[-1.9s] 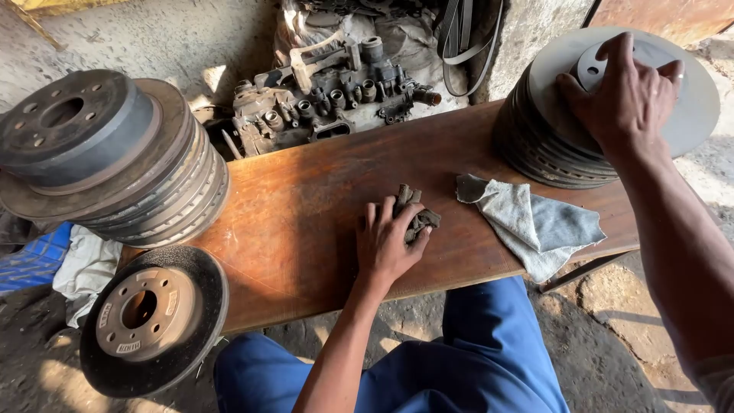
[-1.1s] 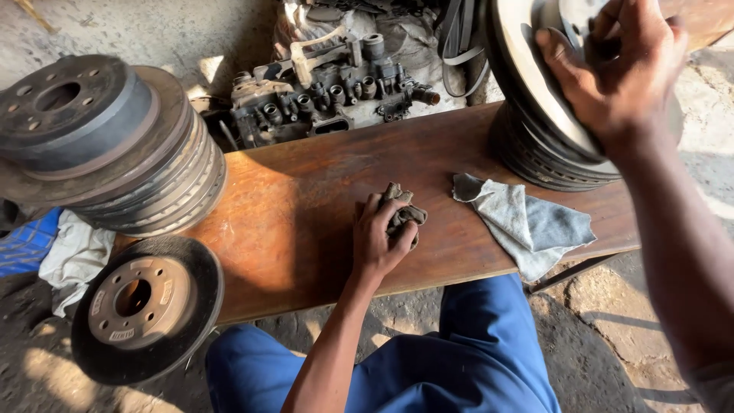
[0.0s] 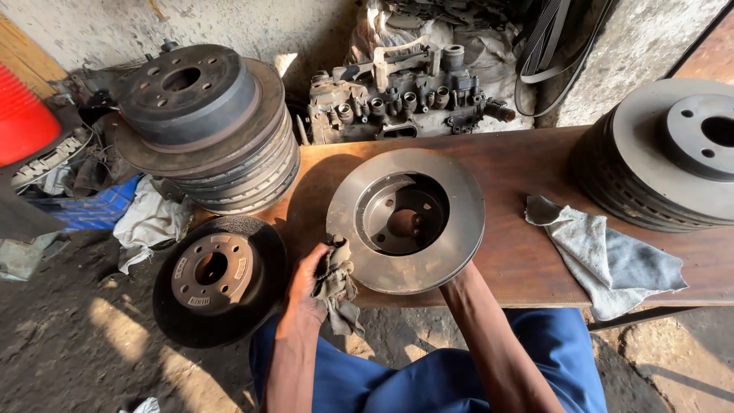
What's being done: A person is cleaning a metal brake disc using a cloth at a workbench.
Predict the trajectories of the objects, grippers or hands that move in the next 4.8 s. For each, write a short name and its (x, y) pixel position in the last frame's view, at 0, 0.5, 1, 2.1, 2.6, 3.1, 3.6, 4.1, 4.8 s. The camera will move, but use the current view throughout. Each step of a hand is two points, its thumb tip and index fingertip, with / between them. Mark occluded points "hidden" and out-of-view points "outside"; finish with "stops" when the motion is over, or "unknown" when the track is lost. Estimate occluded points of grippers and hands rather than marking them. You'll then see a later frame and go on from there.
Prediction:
dirty tan cloth: (338, 291) (340, 289) (335, 285) (339, 276) (386, 268) (528, 233) (534, 208) (470, 259) (465, 226)
crumpled grimy brown rag: (333, 266) (333, 266) (323, 257) (325, 252) (351, 247) (320, 237) (300, 238) (305, 244) (305, 244)
left hand: (333, 245)/(339, 251) (328, 238)/(339, 252) (315, 224)/(325, 235) (320, 224)/(310, 235) (329, 228)/(362, 224) (309, 234)/(305, 222) (342, 205)/(333, 189) (377, 184)/(355, 184) (377, 193)/(354, 184)
right hand: (443, 230)/(444, 221) (443, 233)/(443, 227) (459, 249)/(451, 244) (506, 206)/(507, 203) (406, 287)/(407, 268) (564, 203)/(547, 196) (563, 199)/(555, 186) (435, 285)/(458, 251) (465, 232)/(463, 216)

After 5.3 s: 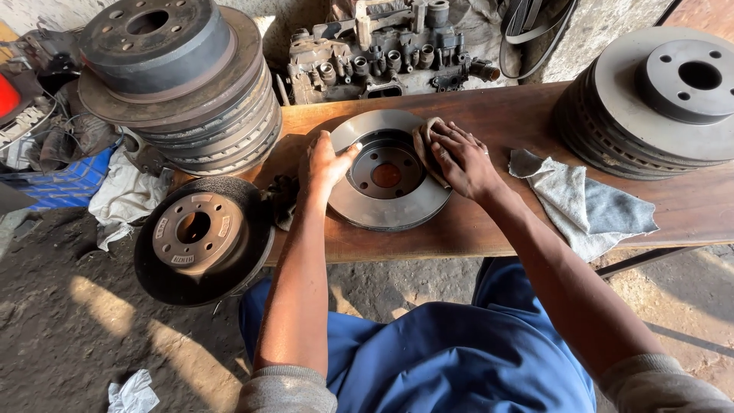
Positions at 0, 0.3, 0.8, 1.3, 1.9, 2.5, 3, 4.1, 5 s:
gray metal brake disc: (385, 169) (385, 169) (386, 168) (387, 168) (387, 168) (385, 168) (385, 168) (402, 169) (403, 170)
dirty tan cloth: (434, 147) (433, 153) (438, 181) (433, 205) (404, 212) (440, 157) (434, 148) (403, 219) (433, 203)
left hand: (358, 148)/(332, 139) (356, 147)/(332, 139) (356, 147)/(330, 137) (357, 147)/(334, 140) (355, 147)/(330, 136) (354, 148)/(328, 137) (355, 147)/(326, 136) (394, 135)/(362, 114) (387, 131)/(370, 114)
right hand: (435, 145)/(429, 133) (437, 157)/(430, 140) (433, 203)/(434, 178) (401, 238)/(416, 203) (373, 242)/(375, 222) (440, 170)/(433, 155) (433, 166)/(428, 144) (366, 249)/(368, 219) (426, 219)/(423, 198)

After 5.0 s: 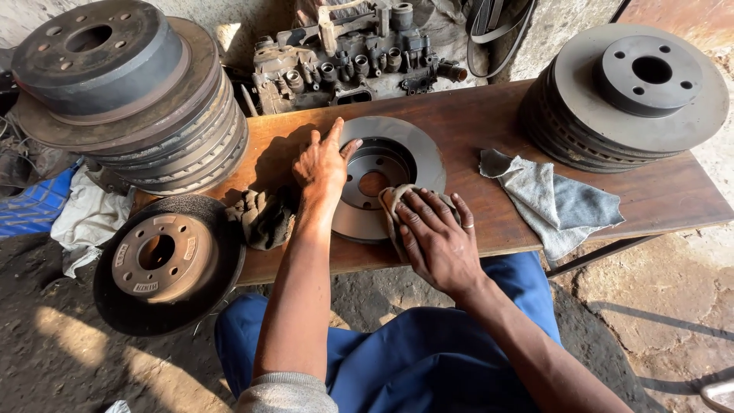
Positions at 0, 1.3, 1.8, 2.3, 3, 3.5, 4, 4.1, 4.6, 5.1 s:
gray metal brake disc: (376, 177) (376, 176) (375, 177) (376, 177) (369, 181) (364, 184) stops
dirty tan cloth: (406, 211) (413, 201) (380, 233) (410, 212) (454, 162) (393, 230) (400, 221) (405, 213) (413, 174) (405, 154)
left hand: (358, 138)/(340, 122) (358, 138)/(336, 122) (357, 138)/(336, 122) (357, 140)/(339, 122) (361, 139)/(352, 117) (350, 146)/(317, 130) (341, 145)/(310, 133) stops
right hand: (399, 228)/(395, 206) (405, 223)/(402, 195) (350, 266)/(347, 237) (411, 226)/(405, 205) (464, 158)/(454, 138) (405, 246)/(394, 220) (403, 232)/(398, 217) (409, 222)/(404, 207) (418, 178)/(410, 165) (409, 165)/(398, 150)

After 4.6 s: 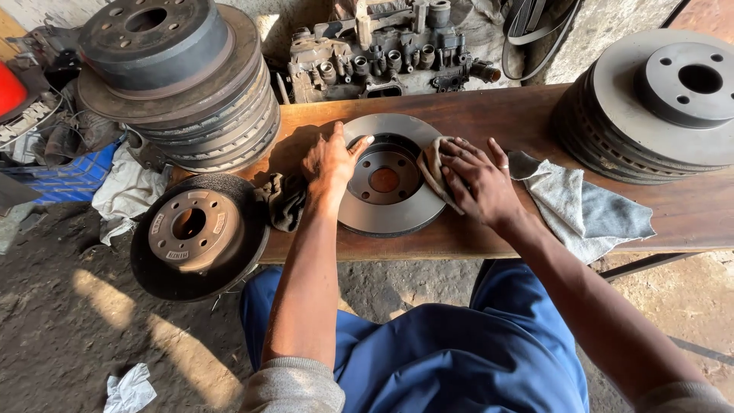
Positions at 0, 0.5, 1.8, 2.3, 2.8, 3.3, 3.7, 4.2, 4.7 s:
dirty tan cloth: (439, 169) (432, 149) (442, 166) (432, 144) (443, 191) (437, 168) (423, 143) (424, 176) (468, 208)
left hand: (368, 134)/(338, 122) (368, 135)/(339, 126) (357, 146)/(333, 135) (368, 136)/(341, 125) stops
right hand: (444, 173)/(436, 160) (435, 160)/(425, 145) (449, 180)/(438, 158) (437, 162)/(426, 137) (445, 210)/(436, 183) (439, 179)/(433, 171) (425, 145)/(416, 140) (424, 196)/(420, 175) (477, 219)/(464, 209)

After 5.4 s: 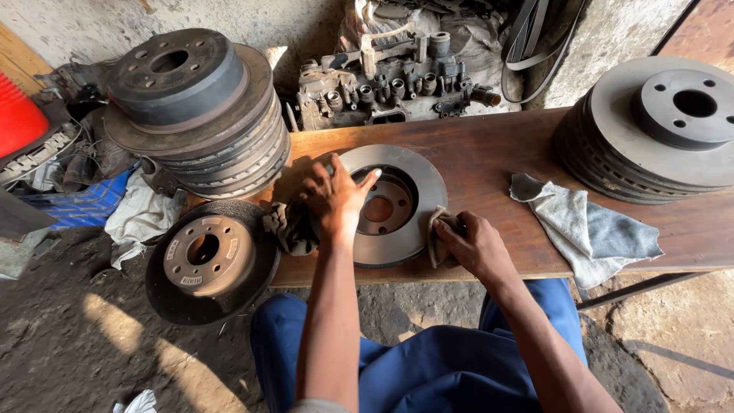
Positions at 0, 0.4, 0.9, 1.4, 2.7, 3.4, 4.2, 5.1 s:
dirty tan cloth: (444, 234) (440, 238) (447, 223) (445, 181) (442, 172) (447, 185) (446, 181) (439, 167)
left hand: (378, 174)/(335, 158) (364, 177)/(335, 157) (374, 173)/(351, 145) stops
right hand: (435, 219)/(450, 232) (431, 224)/(450, 235) (434, 213)/(452, 221) (435, 171)/(453, 174) (436, 169)/(447, 158) (443, 184)/(452, 171) (439, 180)/(452, 169) (433, 162)/(445, 156)

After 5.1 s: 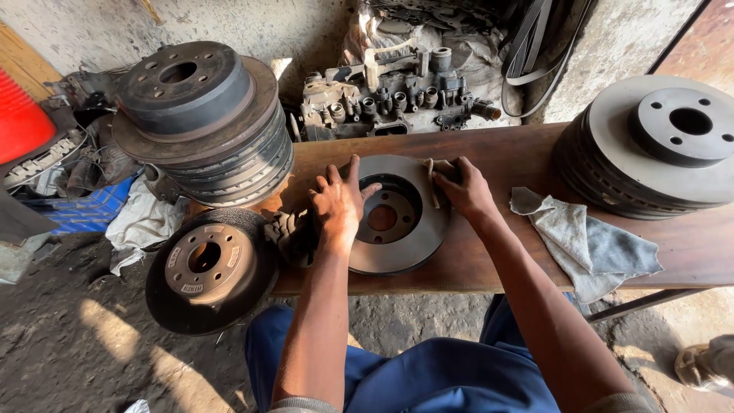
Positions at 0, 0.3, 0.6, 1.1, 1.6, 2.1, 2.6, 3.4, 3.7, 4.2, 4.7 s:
dirty tan cloth: (440, 179) (449, 204) (452, 217) (443, 193) (452, 216) (439, 189) (451, 222) (438, 193) (441, 221) (441, 219) (441, 198)
left hand: (380, 185)/(353, 158) (380, 184)/(353, 158) (380, 184)/(352, 158) (381, 183)/(353, 158) (379, 184)/(354, 159) (379, 184)/(354, 158) (379, 184)/(353, 158) (384, 183)/(364, 155) (394, 186)/(380, 150) (363, 196)/(324, 172) (360, 194)/(334, 168)
right hand: (435, 175)/(447, 169) (440, 201)/(455, 195) (444, 216)/(457, 209) (431, 191)/(447, 184) (438, 218)/(450, 212) (426, 185)/(445, 176) (434, 217)/(454, 206) (422, 182)/(443, 179) (435, 209)/(452, 208) (429, 204)/(447, 200) (421, 176)/(433, 171)

